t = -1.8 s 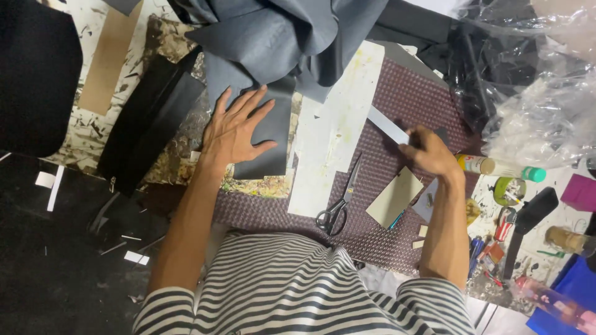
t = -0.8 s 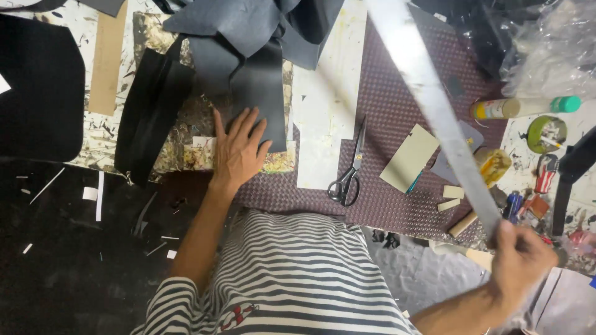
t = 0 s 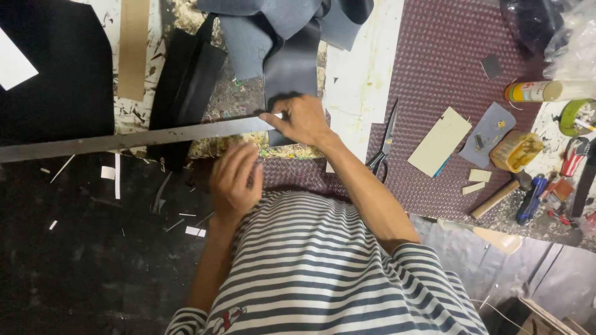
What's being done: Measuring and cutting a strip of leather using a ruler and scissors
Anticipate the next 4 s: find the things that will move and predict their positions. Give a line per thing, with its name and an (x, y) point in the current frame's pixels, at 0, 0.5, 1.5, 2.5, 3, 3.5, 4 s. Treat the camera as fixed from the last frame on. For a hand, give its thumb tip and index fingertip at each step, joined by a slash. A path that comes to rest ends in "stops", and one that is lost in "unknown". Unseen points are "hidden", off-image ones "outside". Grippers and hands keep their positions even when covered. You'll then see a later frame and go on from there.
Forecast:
long steel ruler: (140, 139) (168, 131) (177, 131) (185, 134) (183, 147) stops
left hand: (262, 163)/(259, 149) (240, 135)/(230, 120) (238, 135)/(237, 118) (241, 134)/(244, 118) (243, 147)/(244, 130) (246, 144)/(247, 129) (246, 142)/(248, 127)
right hand: (261, 112)/(271, 119) (306, 120)/(313, 110) (323, 123)/(329, 127) (344, 123)/(355, 107) (308, 131)/(324, 114) (308, 135)/(320, 119) (317, 132)/(324, 118)

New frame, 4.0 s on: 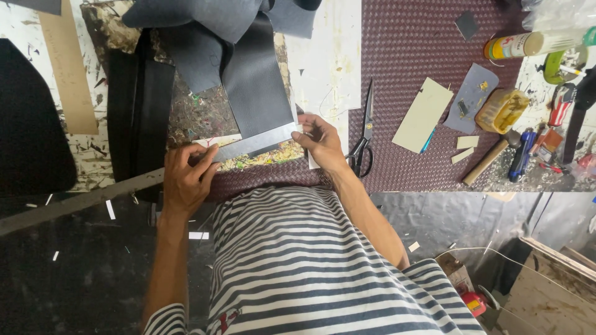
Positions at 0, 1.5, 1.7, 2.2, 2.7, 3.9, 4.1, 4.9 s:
long steel ruler: (151, 179) (151, 181) (150, 180) (149, 179) (150, 180) (152, 180) (155, 177) (202, 162)
left hand: (219, 162)/(217, 146) (219, 163)/(218, 149) (218, 162)/(218, 148) (219, 162)/(219, 149) (221, 161)/(219, 146) (271, 146)/(270, 144) stops
right hand: (291, 135)/(297, 119) (290, 137)/(298, 120) (290, 138)/(298, 120) (290, 139)/(298, 121) (291, 137)/(298, 121) (292, 136)/(301, 118) (293, 138)/(309, 118) (435, 133)/(453, 129)

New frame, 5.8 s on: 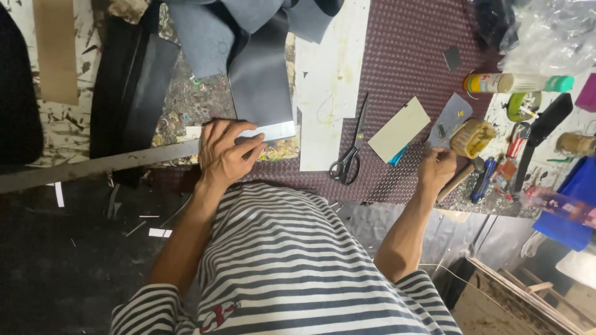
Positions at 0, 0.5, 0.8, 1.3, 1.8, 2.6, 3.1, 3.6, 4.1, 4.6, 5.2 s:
long steel ruler: (140, 159) (147, 153) (147, 154) (145, 156) (146, 154) (146, 153) (146, 153) (144, 154) (146, 154) (146, 119) (145, 109)
thin marking pen: (393, 142) (341, 162) (313, 166) (296, 157) (295, 157) (295, 156) (295, 157) (318, 166) (291, 157) (293, 154) (297, 151)
left hand: (264, 139)/(264, 139) (267, 137)/(265, 137) (266, 138)/(265, 136) (267, 139)/(265, 138) (267, 137)/(265, 137) (267, 137)/(265, 137) (267, 138)/(266, 136) (256, 143)/(260, 133) (241, 145)/(240, 122) (243, 114)/(237, 89) (240, 102)/(237, 85)
right hand: (433, 149)/(436, 152) (326, 157)/(329, 149) (295, 155)/(292, 154) (288, 159)/(282, 155) (286, 158)/(280, 153) (288, 157)/(280, 152) (286, 156)/(279, 152) (306, 164)/(297, 166) (286, 156)/(280, 151) (290, 156)/(283, 151) (295, 153)/(289, 149)

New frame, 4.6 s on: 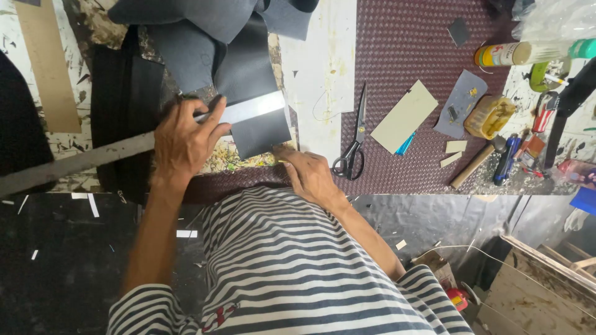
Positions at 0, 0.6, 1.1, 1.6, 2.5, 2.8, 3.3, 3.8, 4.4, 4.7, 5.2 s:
long steel ruler: (135, 145) (133, 135) (136, 138) (137, 144) (138, 143) (136, 144) (88, 165) (110, 168) (218, 202) (357, 254) (471, 179)
thin marking pen: (284, 160) (290, 155) (298, 150) (296, 149) (295, 149) (298, 146) (291, 145) (267, 139) (324, 149) (358, 155) (425, 167)
left hand: (230, 126)/(222, 101) (226, 115)/(221, 97) (226, 119)/(223, 104) (227, 125)/(225, 108) (226, 123)/(226, 107) (224, 124)/(223, 107) (220, 130)/(211, 113) (222, 132)/(218, 113) (318, 178)/(317, 150) (373, 280)/(363, 244) (172, 205)/(170, 191)
right hand: (281, 163)/(274, 159) (289, 158)/(282, 154) (300, 153)/(291, 148) (296, 153)/(290, 147) (297, 153)/(289, 146) (299, 151)/(291, 145) (296, 148)/(288, 138) (259, 149)/(254, 151) (298, 164)/(299, 162) (332, 191)/(323, 188) (529, 177)/(518, 150)

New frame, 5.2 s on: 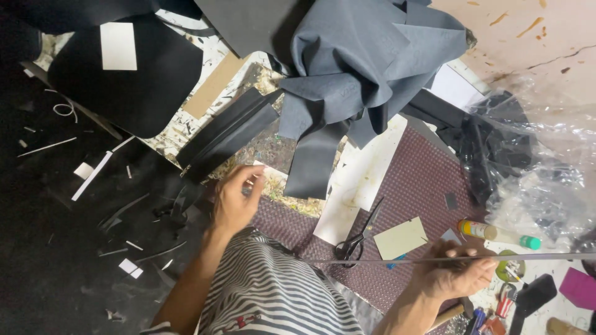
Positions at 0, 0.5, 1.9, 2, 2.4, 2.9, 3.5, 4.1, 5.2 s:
long steel ruler: (456, 259) (474, 204) (300, 171) (299, 172) (321, 165) (297, 155) (285, 160) (284, 162) (280, 164)
black leather zipper panel: (228, 133) (211, 139) (248, 90) (247, 91) (258, 51) (230, 112) (257, 115) (245, 116) (237, 118)
thin marking pen: (427, 241) (395, 227) hidden hidden hidden hidden hidden hidden hidden
left hand: (262, 179)/(263, 172) (281, 98)/(273, 90) (239, 75)/(239, 62) (236, 79)/(238, 67) (239, 25)/(230, 20) (255, 38)/(249, 31) (234, 54)/(215, 25) (228, 56)/(227, 41) (193, 53)/(225, 49)
right hand: (493, 261)/(487, 249) (421, 242)/(405, 240) (302, 181)/(308, 198) (301, 182)/(306, 198) (322, 177)/(325, 195) (298, 163)/(301, 181) (290, 172)/(294, 189) (292, 176)/(298, 193) (291, 178)/(301, 195)

